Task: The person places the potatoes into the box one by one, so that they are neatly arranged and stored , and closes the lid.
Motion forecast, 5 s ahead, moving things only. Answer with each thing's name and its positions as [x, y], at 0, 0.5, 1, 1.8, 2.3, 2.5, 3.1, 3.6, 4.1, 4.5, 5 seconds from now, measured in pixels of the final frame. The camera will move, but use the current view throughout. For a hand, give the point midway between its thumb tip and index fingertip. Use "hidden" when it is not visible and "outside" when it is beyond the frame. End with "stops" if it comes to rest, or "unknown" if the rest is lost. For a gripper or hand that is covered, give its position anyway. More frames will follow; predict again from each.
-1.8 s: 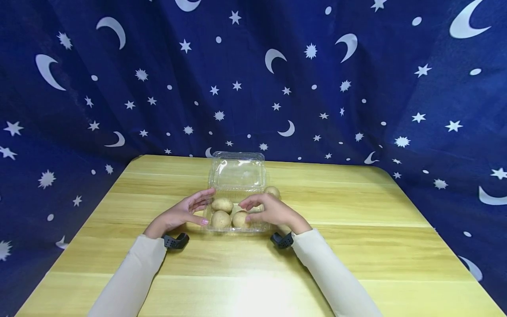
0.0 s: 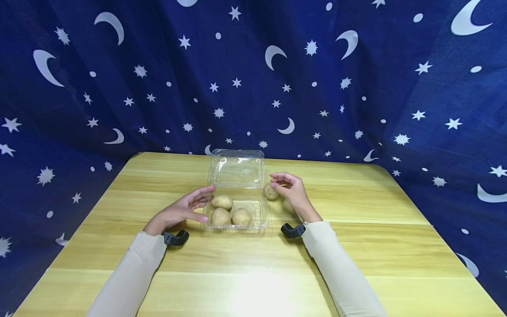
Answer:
small round potato: [271, 192] [271, 192] [270, 191] [272, 190] [277, 185] [278, 185] [271, 186] [263, 191] [257, 194] [253, 194] [249, 195]
right hand: [277, 181] [281, 183] [279, 189] [280, 191] [284, 186] [285, 186] [278, 187] [270, 191] [264, 194] [259, 196] [255, 196]

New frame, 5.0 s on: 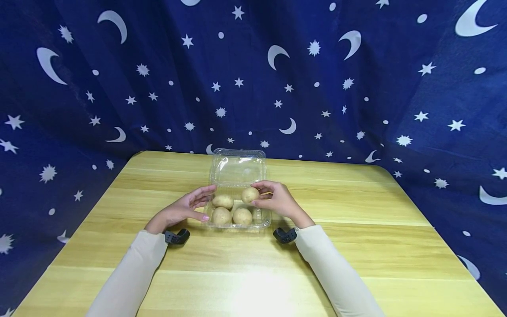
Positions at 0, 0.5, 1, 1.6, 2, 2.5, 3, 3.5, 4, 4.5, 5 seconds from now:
small round potato: [250, 195] [247, 196] [245, 198] [244, 198] [243, 200] [244, 202] [245, 204] [251, 204] stops
right hand: [257, 196] [253, 197] [250, 199] [248, 198] [248, 201] [248, 202] [251, 198] [256, 191] [266, 186] [272, 187] [271, 191]

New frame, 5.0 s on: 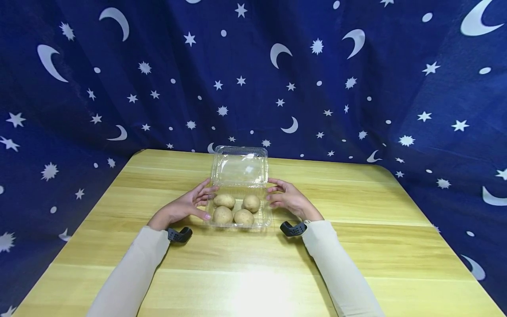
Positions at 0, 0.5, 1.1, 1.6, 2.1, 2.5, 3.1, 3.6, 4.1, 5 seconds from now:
left hand: [214, 197] [215, 196] [215, 195] [214, 194] [214, 196] [215, 197] [210, 188] [213, 192] [214, 198] [213, 196]

